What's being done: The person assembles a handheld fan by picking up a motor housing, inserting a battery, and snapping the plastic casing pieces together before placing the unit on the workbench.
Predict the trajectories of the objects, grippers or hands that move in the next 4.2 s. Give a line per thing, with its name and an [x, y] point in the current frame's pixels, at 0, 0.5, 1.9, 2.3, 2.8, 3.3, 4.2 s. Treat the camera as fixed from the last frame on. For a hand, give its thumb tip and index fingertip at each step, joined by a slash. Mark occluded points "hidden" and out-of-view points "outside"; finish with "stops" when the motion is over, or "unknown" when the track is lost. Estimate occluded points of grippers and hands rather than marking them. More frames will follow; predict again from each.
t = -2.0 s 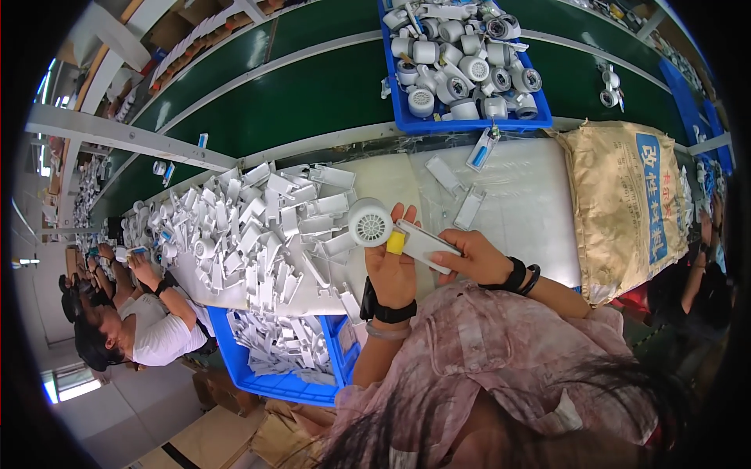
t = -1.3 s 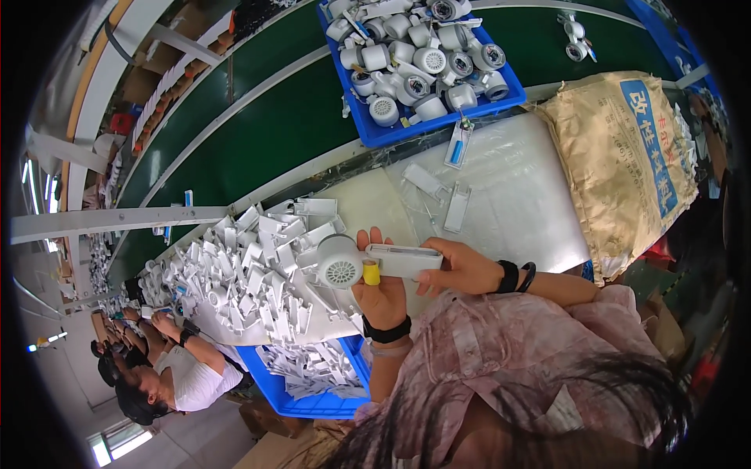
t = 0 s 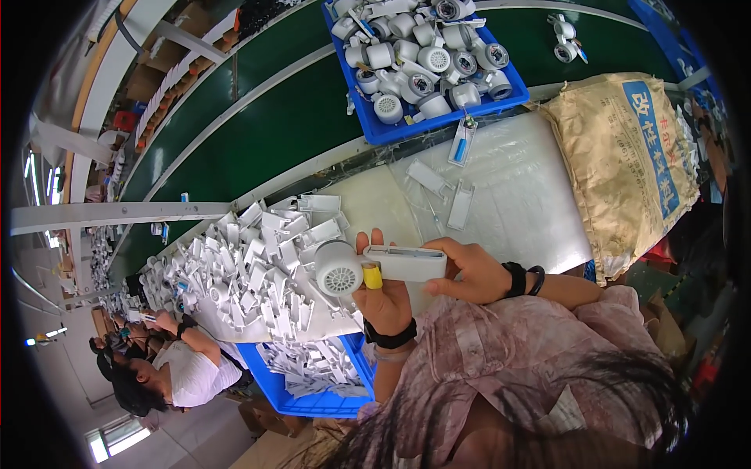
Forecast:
white handheld fan with closed handle: [375, 265] [373, 273] [320, 215] [283, 147] [261, 139] stops
white fan with open handle and blue battery: [568, 53] [568, 53] [568, 53] [568, 53] [535, 10] [507, 144] [444, 241]
left hand: [364, 271]/[354, 242] [362, 281]/[338, 255] [323, 214]/[307, 196] [277, 153]/[257, 147] [349, 170]/[342, 154] [487, 203]/[477, 175] [426, 226]/[429, 206]
right hand: [430, 290]/[425, 250] [432, 280]/[420, 266] [454, 250]/[446, 240] [545, 77]/[543, 72] [548, 51]/[552, 55] [513, 155]/[504, 158] [469, 232]/[457, 213]

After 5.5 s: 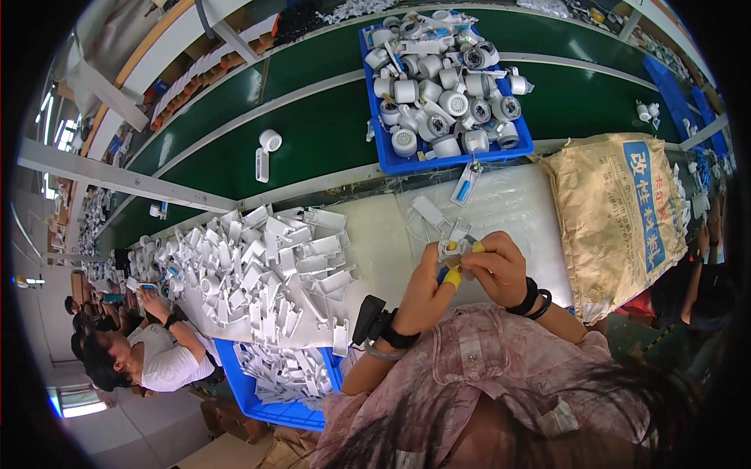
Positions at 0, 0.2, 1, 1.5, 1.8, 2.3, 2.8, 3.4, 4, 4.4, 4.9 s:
white fan with open handle and blue battery: [453, 254] [453, 255] [458, 259] [461, 259] [461, 261] [462, 265] [464, 265] [466, 265] [445, 258] [333, 163] [294, 139]
left hand: [450, 279]/[448, 249] [450, 279]/[449, 248] [455, 273]/[457, 258] [453, 272]/[457, 253] [459, 278]/[456, 253] [465, 280]/[456, 248] [467, 280]/[458, 248] [456, 283]/[460, 258] [439, 254]/[445, 247] [317, 147]/[324, 144] [325, 199]/[323, 187]
right hand: [470, 266]/[467, 261] [468, 267]/[466, 260] [469, 268]/[468, 261] [471, 270]/[470, 262] [470, 272]/[470, 263] [472, 279]/[475, 268] [474, 277]/[474, 268] [472, 278]/[473, 267] [461, 261]/[461, 251] [529, 119]/[529, 115] [499, 77]/[500, 76]

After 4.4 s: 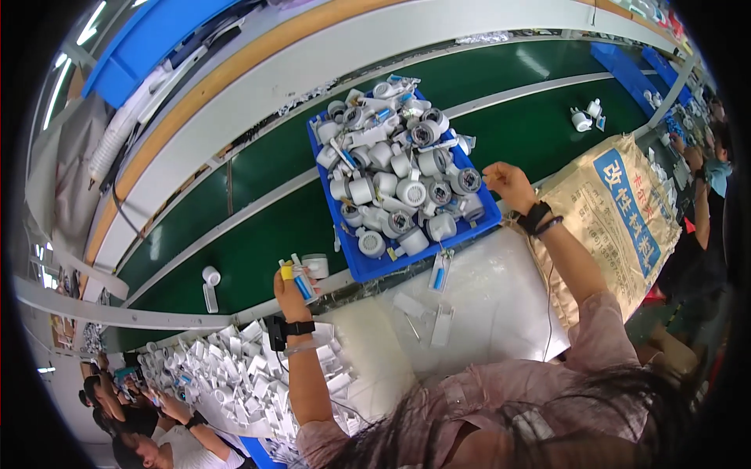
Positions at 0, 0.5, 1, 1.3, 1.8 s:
white fan with open handle and blue battery: [307, 276] [268, 249] stops
white fan with open handle and blue battery: [465, 143] [466, 146] [493, 167] [464, 248] [413, 363]
left hand: [288, 269]/[294, 263] [309, 307]/[306, 296] [356, 314]/[358, 305] [434, 321]/[398, 290] [419, 363]/[418, 341]
right hand: [486, 181]/[485, 176] [449, 135]/[450, 132] [491, 144]/[488, 143] [465, 235]/[462, 232] [448, 362]/[443, 359]

